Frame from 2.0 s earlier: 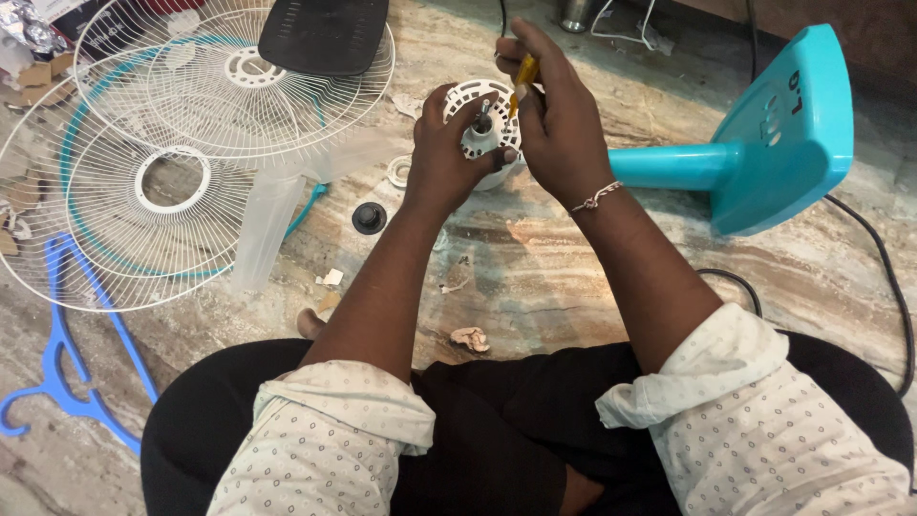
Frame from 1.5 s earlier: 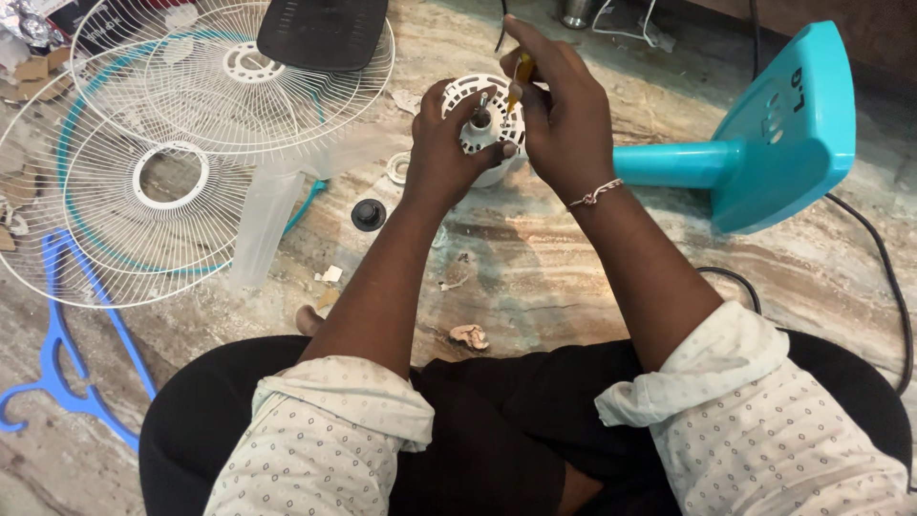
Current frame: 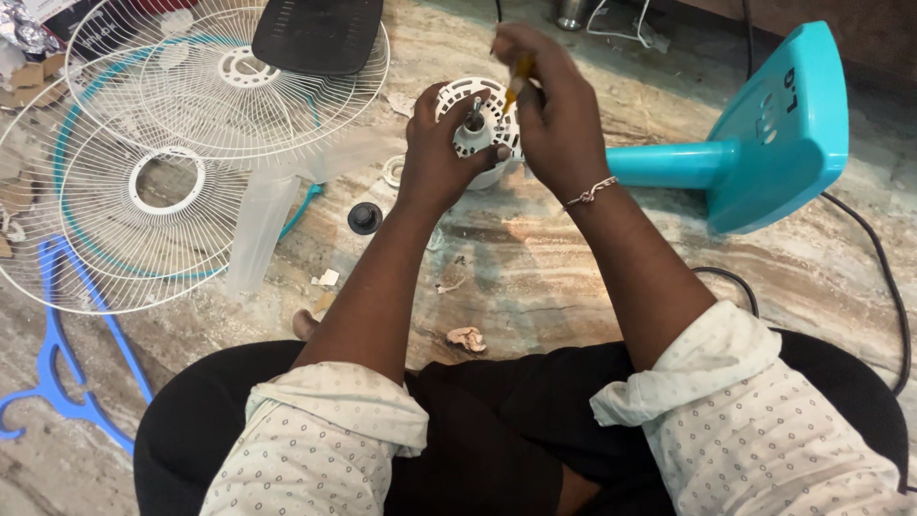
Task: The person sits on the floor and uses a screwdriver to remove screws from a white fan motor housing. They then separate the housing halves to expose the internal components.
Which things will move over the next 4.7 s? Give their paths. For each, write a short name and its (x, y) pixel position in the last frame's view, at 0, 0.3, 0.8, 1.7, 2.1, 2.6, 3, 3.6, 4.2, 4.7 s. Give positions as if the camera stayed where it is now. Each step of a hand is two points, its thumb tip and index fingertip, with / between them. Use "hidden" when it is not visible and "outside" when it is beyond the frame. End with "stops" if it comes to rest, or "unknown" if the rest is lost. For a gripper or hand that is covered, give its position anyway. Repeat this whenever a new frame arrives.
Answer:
right hand: (517, 80)/(506, 17) (513, 77)/(512, 20) (496, 94)/(495, 45) (503, 95)/(482, 45) (508, 91)/(514, 24) (504, 86)/(495, 41) (480, 112)/(482, 63) (487, 103)/(485, 58) (515, 77)/(497, 36) (515, 79)/(517, 9)

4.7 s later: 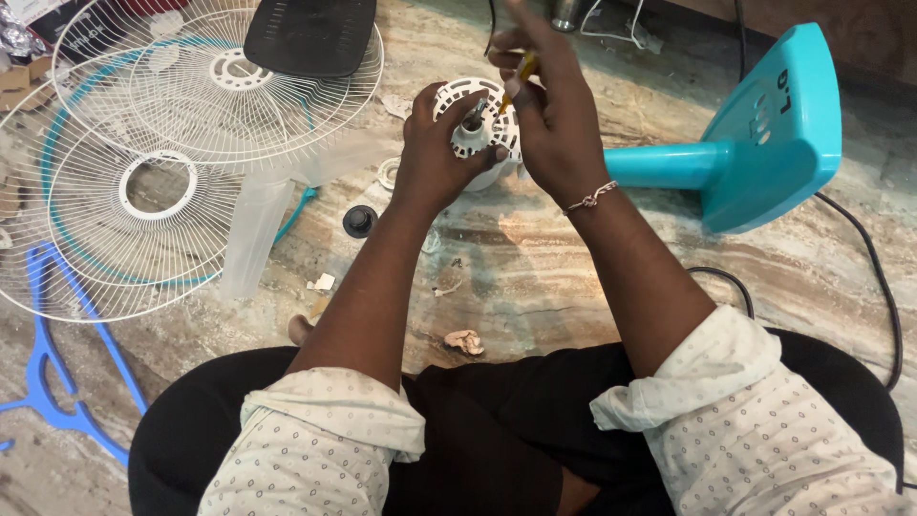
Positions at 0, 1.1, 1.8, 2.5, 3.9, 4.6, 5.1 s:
white fan motor housing on teal stand: (474, 128) (473, 123) (481, 127) (482, 125) (491, 130) stops
left hand: (504, 158)/(479, 99) (500, 155)/(484, 93) (503, 168)/(498, 101) (501, 165)/(496, 99) (506, 170)/(508, 111) stops
right hand: (510, 80)/(513, 11) (496, 130)/(507, 126) (503, 133)/(513, 128) (501, 142)/(521, 125) (506, 155)/(530, 141) (507, 148)/(528, 136) (506, 152)/(518, 127)

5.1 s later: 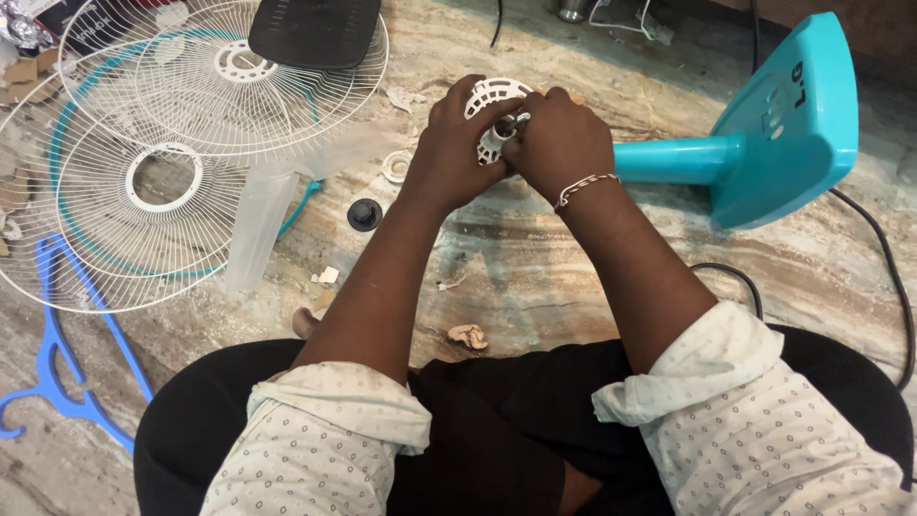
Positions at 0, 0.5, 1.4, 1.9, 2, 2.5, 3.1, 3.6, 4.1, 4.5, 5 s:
yellow-handled screwdriver: hidden hidden hidden (558, 80) (555, 74) (525, 85) (520, 88) stops
white fan motor housing on teal stand: (502, 123) (500, 124) (494, 120) (489, 124) stops
left hand: (509, 166)/(518, 102) (513, 166)/(515, 103) (511, 162)/(508, 99) (504, 145)/(489, 106) (505, 143)/(488, 106) (495, 143)/(488, 106) stops
right hand: (515, 146)/(527, 120) (517, 148)/(530, 126) (518, 145)/(530, 142) (544, 52)/(556, 10) (540, 44)/(553, 0) (511, 65)/(522, 33) (507, 67)/(517, 35) (502, 67)/(518, 35) (501, 70)/(518, 40) (499, 68)/(516, 33) (505, 75)/(511, 34)

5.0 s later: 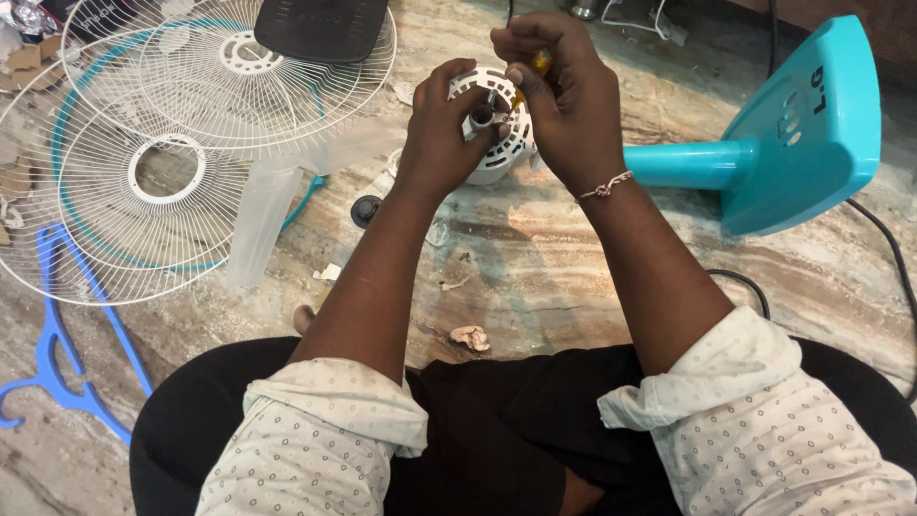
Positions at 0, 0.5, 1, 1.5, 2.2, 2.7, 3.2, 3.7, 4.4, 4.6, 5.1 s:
yellow-handled screwdriver: (526, 85) (519, 76) (517, 74) (518, 72) (603, 46) (551, 99) (546, 99) (536, 104) (541, 109) stops
left hand: (503, 132)/(496, 105) (500, 132)/(493, 101) (499, 134)/(492, 105) (497, 135)/(490, 113) (500, 115)/(490, 111) (506, 112)/(499, 102) (503, 112)/(502, 101) (516, 79)/(505, 72) (429, 157)/(428, 162) (443, 238)/(444, 235) (458, 248)/(458, 243)
right hand: (513, 69)/(520, 26) (497, 77)/(509, 34) (501, 78)/(506, 31) (515, 77)/(509, 30) (595, 62)/(598, 12) (550, 116)/(542, 79) (540, 115)/(540, 77) (532, 116)/(518, 82) (534, 117)/(522, 94) stops

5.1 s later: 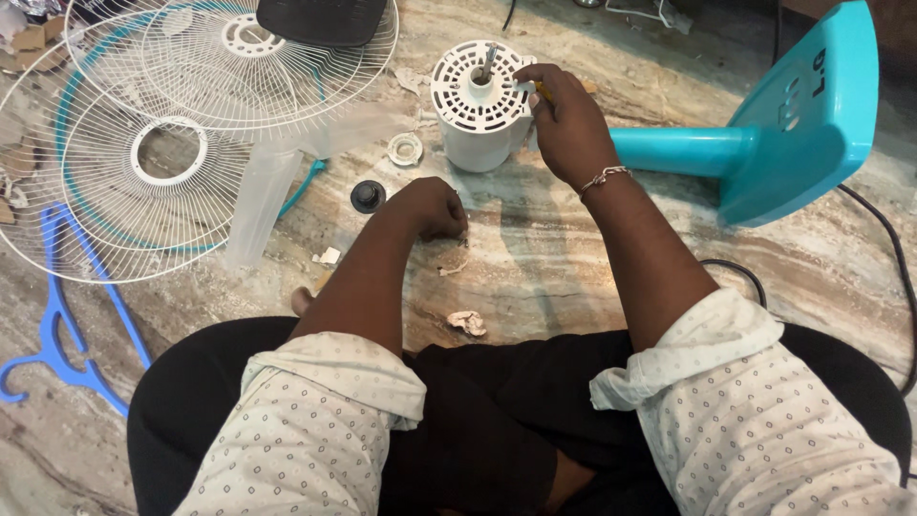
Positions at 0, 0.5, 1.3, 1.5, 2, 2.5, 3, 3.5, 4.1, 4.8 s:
yellow-handled screwdriver: (543, 95) (544, 94) (578, 58) (536, 37) (517, 62) (512, 65) (513, 67) (510, 66) (493, 72) (496, 68)
white fan motor housing on teal stand: (480, 103) (480, 103) (502, 105) (521, 114) (511, 108) (510, 108) (509, 108) (506, 107) (500, 111) (497, 109)
left hand: (456, 235)/(456, 231) (428, 137)/(422, 140) (522, 158)/(468, 55) (537, 166)/(493, 62) (528, 165)/(485, 56) (529, 162)/(485, 53) (528, 164)/(483, 52) (526, 162)/(479, 53) (523, 166)/(487, 57) (516, 163)/(480, 54)
right hand: (533, 98)/(522, 76) (532, 100)/(523, 79) (554, 51)/(562, 24) (524, 30)/outside (508, 54)/(525, 4) (504, 62)/(524, 20) (502, 58)/(528, 20) (499, 57)/(515, 18) (489, 76)/(479, 38) (494, 74)/(483, 8)

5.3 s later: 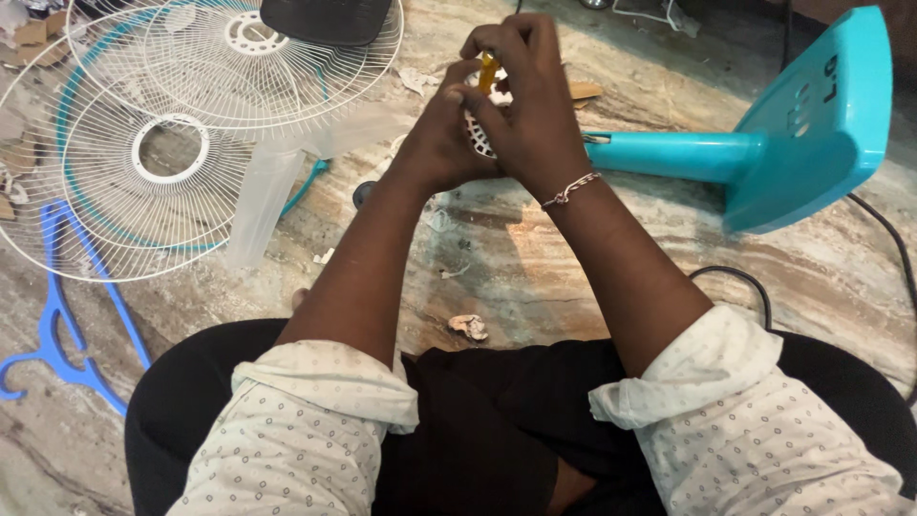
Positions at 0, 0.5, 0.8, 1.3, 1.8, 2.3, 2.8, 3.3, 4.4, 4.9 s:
yellow-handled screwdriver: (484, 77) (492, 79) (500, 67) (504, 63) (488, 69) (498, 65) (491, 73) (472, 89) (480, 68) (469, 56)
white fan motor housing on teal stand: (493, 115) (489, 113) (500, 118) (507, 118) (504, 119) (504, 118) (497, 117) (503, 133) (489, 127) (486, 123)
left hand: (518, 171)/(482, 61) (515, 163)/(482, 59) (517, 175)/(487, 64) (520, 175)/(498, 73) (521, 177)/(487, 44) (520, 174)/(495, 68) (513, 173)/(483, 52) (511, 188)/(496, 79) (491, 46)/(486, 29) (480, 57)/(477, 27)
right hand: (461, 96)/(477, 48) (485, 83)/(479, 13) (495, 72)/(501, 1) (483, 80)/(498, 7) (494, 85)/(468, 13) (480, 75)/(482, 25) (482, 91)/(464, 28) (478, 102)/(436, 37) (472, 122)/(496, 54) (489, 134)/(493, 68)

